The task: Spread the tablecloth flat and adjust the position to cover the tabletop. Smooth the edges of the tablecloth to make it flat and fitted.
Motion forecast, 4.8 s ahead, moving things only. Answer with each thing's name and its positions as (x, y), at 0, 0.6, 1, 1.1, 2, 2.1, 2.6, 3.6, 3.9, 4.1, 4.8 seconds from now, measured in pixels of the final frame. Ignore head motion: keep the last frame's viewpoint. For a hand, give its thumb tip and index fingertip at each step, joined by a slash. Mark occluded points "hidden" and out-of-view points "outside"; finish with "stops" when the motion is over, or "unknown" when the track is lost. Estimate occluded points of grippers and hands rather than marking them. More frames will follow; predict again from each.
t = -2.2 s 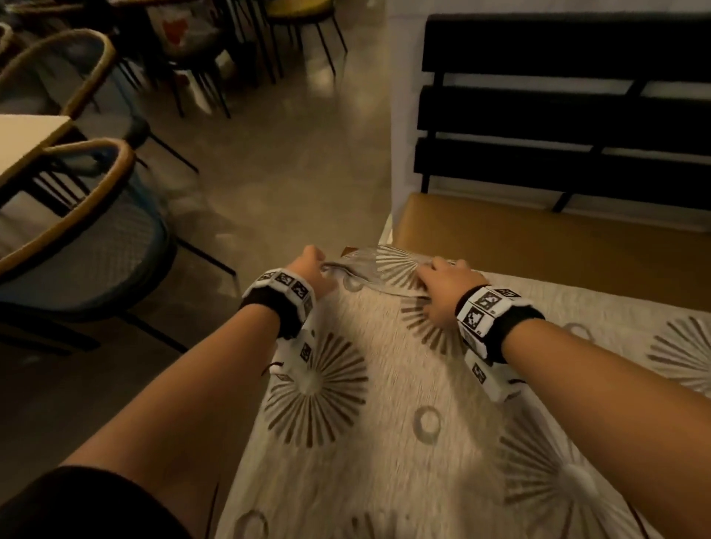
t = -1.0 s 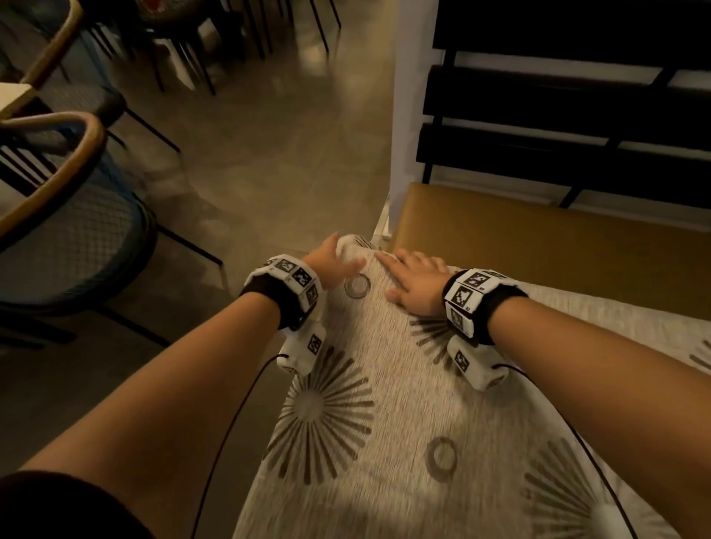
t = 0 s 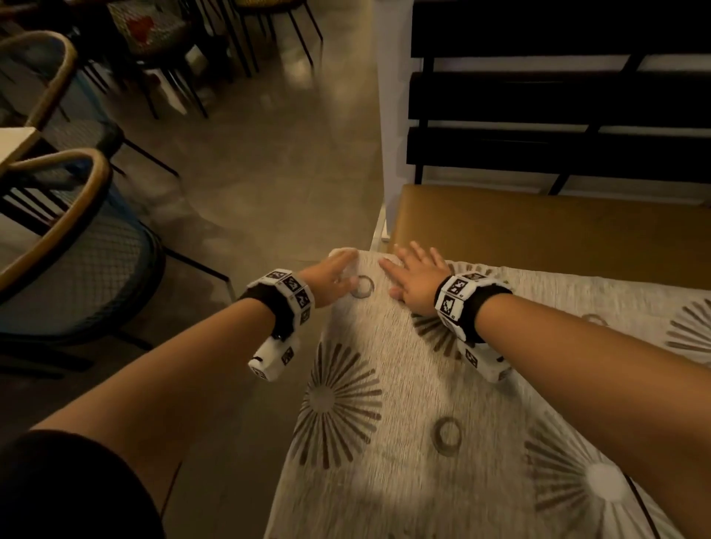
beige sunburst-patterned tablecloth: (461, 411) outside outside outside outside outside outside (480, 398) (474, 396) (479, 403) (504, 419)
left hand: (357, 278)/(355, 253) (402, 450)/(382, 401) outside outside outside outside (509, 488)/(473, 410) (330, 254)/(331, 274) (323, 249)/(320, 249) (334, 259)/(331, 251) (356, 239)/(342, 236)
right hand: (391, 286)/(380, 257) (469, 484)/(459, 420) outside outside outside outside outside/(615, 494) (435, 298)/(434, 254) (435, 297)/(434, 252) stops

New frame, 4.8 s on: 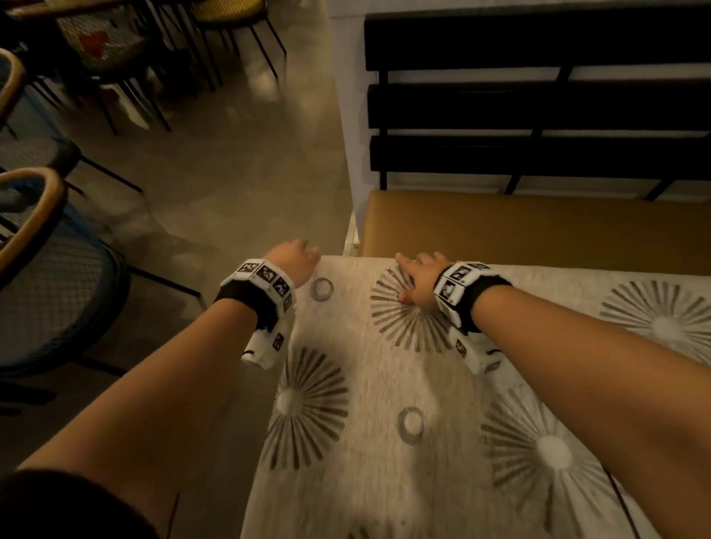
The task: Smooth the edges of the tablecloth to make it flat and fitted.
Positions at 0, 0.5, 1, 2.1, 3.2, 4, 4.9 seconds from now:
beige sunburst-patterned tablecloth: (467, 406) (561, 458) (690, 461) outside outside outside outside
left hand: (318, 245)/(305, 243) (364, 307)/(358, 277) (668, 371)/(632, 317) outside outside outside outside
right hand: (398, 295)/(400, 253) (607, 327)/(619, 296) (680, 364)/(662, 324) outside outside outside outside

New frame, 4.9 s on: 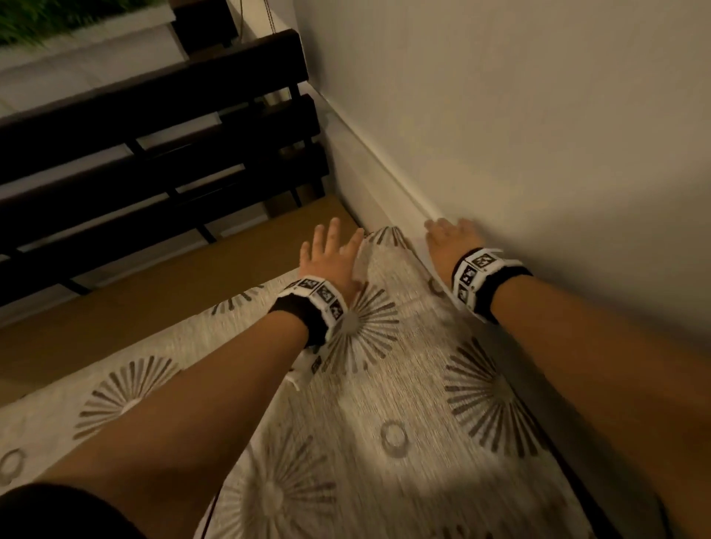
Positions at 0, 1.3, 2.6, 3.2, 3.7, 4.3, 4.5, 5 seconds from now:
beige sunburst-patterned tablecloth: (333, 422) outside (297, 518) outside outside outside outside outside
left hand: (364, 280)/(361, 226) outside outside/(633, 532) outside outside outside outside outside
right hand: (433, 269)/(425, 232) outside outside outside outside outside outside outside/(282, 472)

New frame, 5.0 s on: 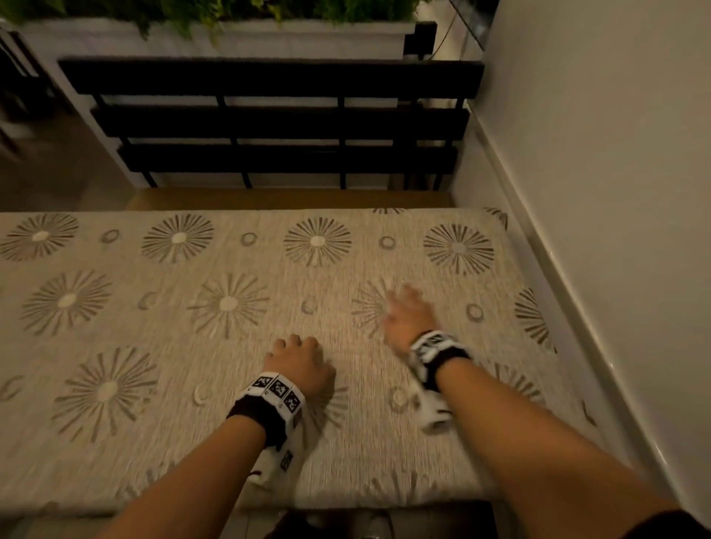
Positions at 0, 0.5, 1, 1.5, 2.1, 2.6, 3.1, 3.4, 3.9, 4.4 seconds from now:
beige sunburst-patterned tablecloth: (261, 333) (300, 314) (316, 295) (318, 301) (225, 309) (147, 328) (139, 327) (78, 330) (66, 319) (114, 303)
left hand: (332, 365)/(315, 347) (308, 310)/(302, 286) (345, 230)/(338, 217) (339, 237)/(328, 222) (203, 395)/(179, 374) (29, 475)/outside outside outside outside (32, 299)/(31, 295)
right hand: (392, 317)/(395, 293) (448, 277)/(463, 263) (345, 234)/(344, 217) (469, 221)/(479, 204) (178, 369)/(161, 353) (141, 405)/(137, 385) (98, 425)/(94, 417) outside/(0, 438) outside (136, 241)/(149, 227)

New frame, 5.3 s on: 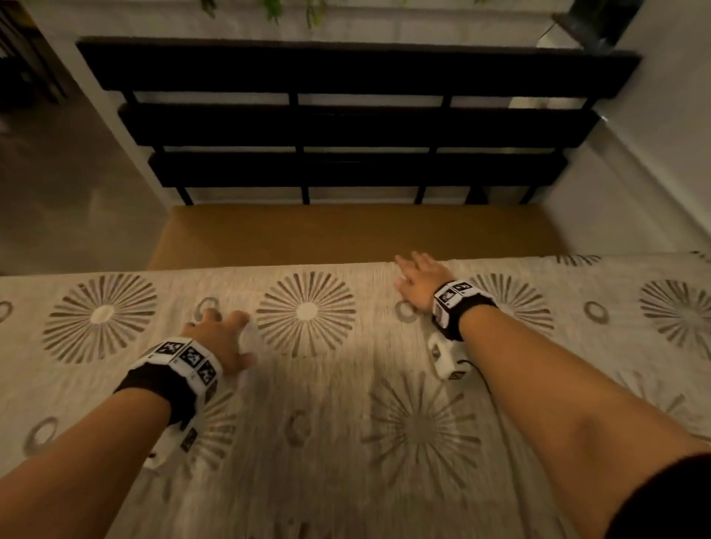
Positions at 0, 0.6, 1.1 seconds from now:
beige sunburst-patterned tablecloth: (339, 400) (510, 373) (564, 370)
left hand: (256, 358)/(243, 317) (510, 299)/(487, 269) (526, 296)/(502, 266)
right hand: (396, 281)/(399, 259) (534, 285)/(521, 260) (679, 256)/(673, 241)

